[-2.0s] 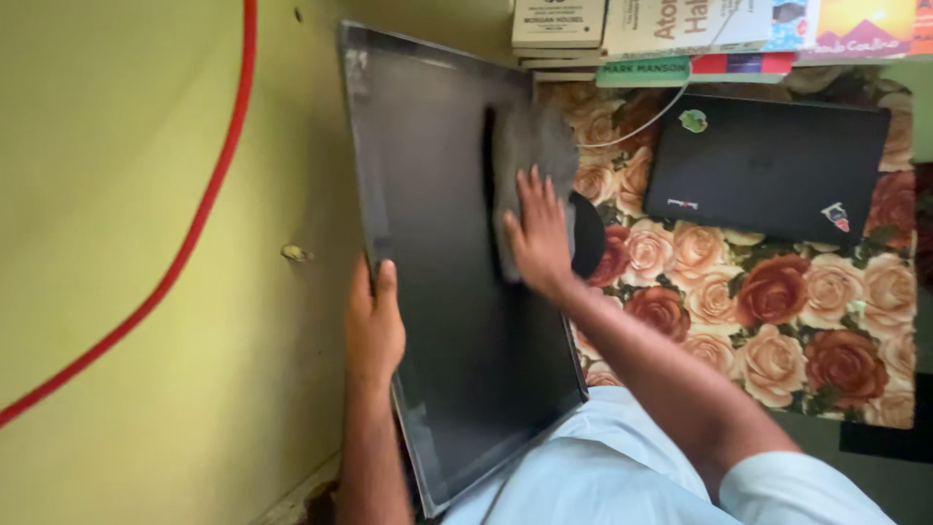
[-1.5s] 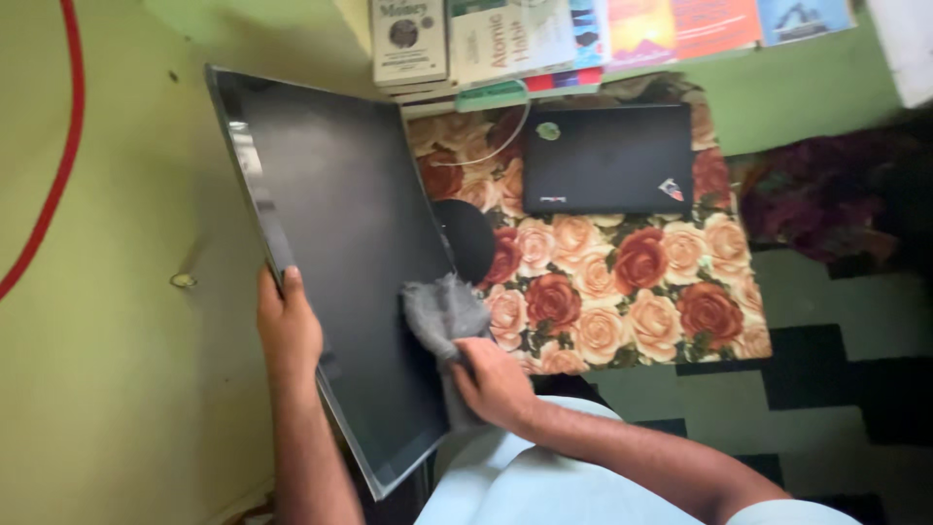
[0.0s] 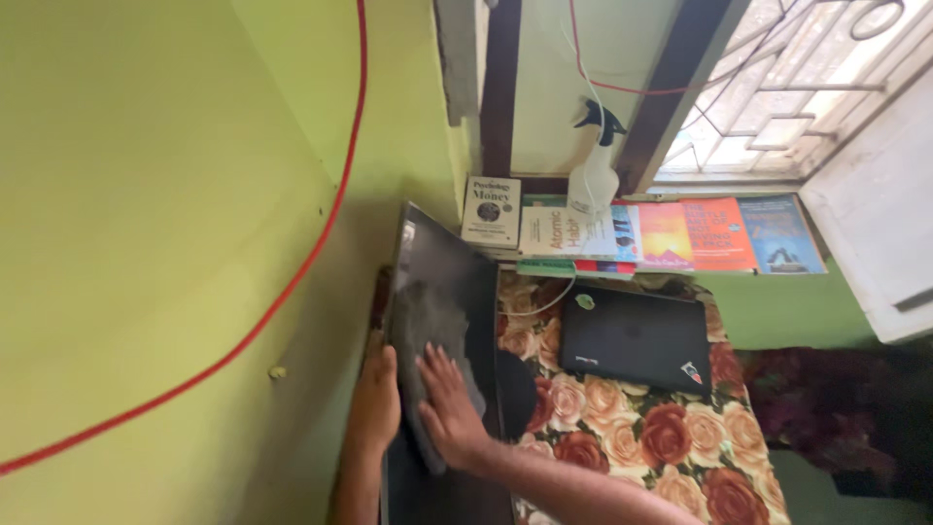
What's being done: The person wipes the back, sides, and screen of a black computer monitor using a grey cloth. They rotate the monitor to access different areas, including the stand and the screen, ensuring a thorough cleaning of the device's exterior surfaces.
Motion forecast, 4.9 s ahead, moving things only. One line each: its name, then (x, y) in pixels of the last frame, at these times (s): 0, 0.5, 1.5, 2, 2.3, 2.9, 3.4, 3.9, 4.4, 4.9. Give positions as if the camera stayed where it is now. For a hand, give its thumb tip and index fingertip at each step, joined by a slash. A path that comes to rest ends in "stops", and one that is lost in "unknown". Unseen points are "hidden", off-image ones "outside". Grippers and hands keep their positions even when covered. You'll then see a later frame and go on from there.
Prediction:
black computer monitor: (445, 401) (456, 374) (447, 394) (435, 392) (443, 390) (453, 359) (441, 362) (458, 373) (463, 375) (474, 378)
grey cloth: (433, 357) (408, 230) (451, 387) (526, 459) (515, 421) (499, 271) (503, 387) (555, 510) (559, 496) (517, 403)
left hand: (389, 351)/(381, 330) (422, 358)/(392, 336) (387, 381)/(378, 374) (381, 415)/(369, 400) (391, 402)/(380, 393) (404, 369)/(387, 353) (390, 367)/(380, 362) (406, 363)/(395, 357) (412, 355)/(402, 352) (427, 383)/(412, 368)
right hand: (422, 407)/(421, 360) (409, 290)/(400, 259) (454, 441)/(448, 396) (527, 514)/(518, 468) (509, 464)/(510, 423) (484, 272)/(504, 255) (498, 374)/(504, 364) (553, 515)/(557, 492) outside/(549, 495) (515, 424)/(513, 396)

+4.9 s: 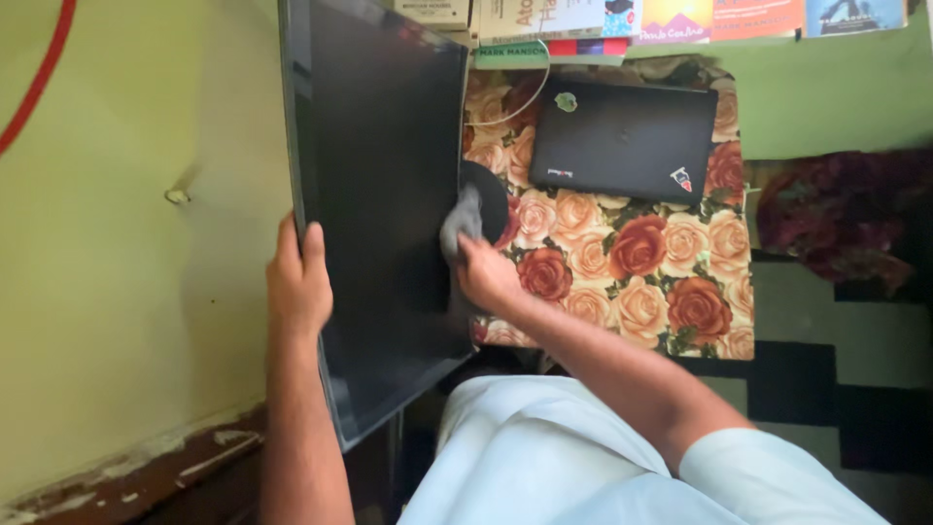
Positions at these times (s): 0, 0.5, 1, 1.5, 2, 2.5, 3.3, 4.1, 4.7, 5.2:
black computer monitor: (382, 216) (355, 239) (363, 246) (363, 244) (376, 245) (369, 240) (358, 251) (361, 238) (373, 229) (376, 242)
grey cloth: (464, 241) (439, 70) (456, 233) (491, 343) (477, 330) (454, 138) (435, 185) (483, 331) (476, 335) (461, 234)
left hand: (314, 223)/(303, 205) (296, 274)/(286, 257) (302, 268)/(285, 245) (297, 241)/(285, 222) (308, 239)/(294, 221) (310, 257)/(296, 235) (302, 262)/(282, 239) (299, 224)/(284, 209) (303, 205)/(297, 192) (314, 239)/(300, 212)
right hand: (459, 262)/(460, 233) (430, 99)/(437, 49) (451, 277)/(454, 229) (498, 385)/(488, 341) (479, 362)/(472, 322) (445, 172)/(456, 128) (436, 223)/(436, 178) (491, 375)/(478, 331) (477, 379)/(464, 332) (458, 283)/(457, 235)

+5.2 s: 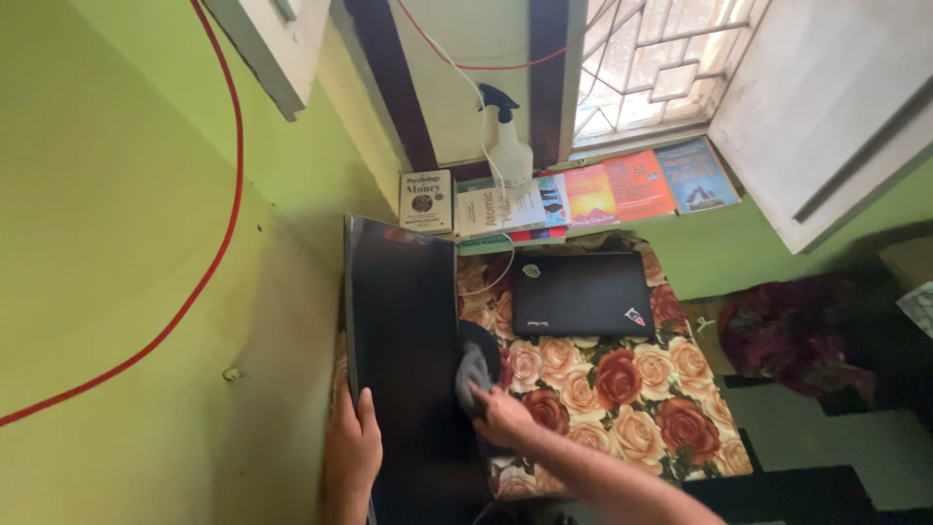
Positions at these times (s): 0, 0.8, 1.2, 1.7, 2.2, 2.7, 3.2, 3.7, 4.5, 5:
black computer monitor: (411, 386) (408, 397) (412, 387) (408, 362) (389, 357) (387, 363) (392, 348) (405, 346) (406, 360) (404, 360)
grey cloth: (474, 379) (463, 271) (478, 382) (535, 478) (606, 339) (473, 343) (583, 291) (417, 371) (441, 469) (551, 429)
left hand: (364, 389)/(350, 372) (361, 425)/(345, 409) (368, 404)/(350, 391) (357, 340)/(343, 339) (333, 326)/(324, 328) (338, 323)/(335, 317) (351, 311)/(341, 300) (358, 316)/(354, 315) (353, 318)/(344, 315) (354, 322)/(350, 322)
right hand: (478, 424)/(471, 381) (460, 310)/(459, 268) (488, 427)/(476, 384) (547, 498)/(533, 461) (628, 318)/(606, 322) (491, 313)/(470, 320) (618, 274)/(594, 264) (433, 403)/(429, 389) (474, 506)/(456, 496) (552, 414)/(545, 413)

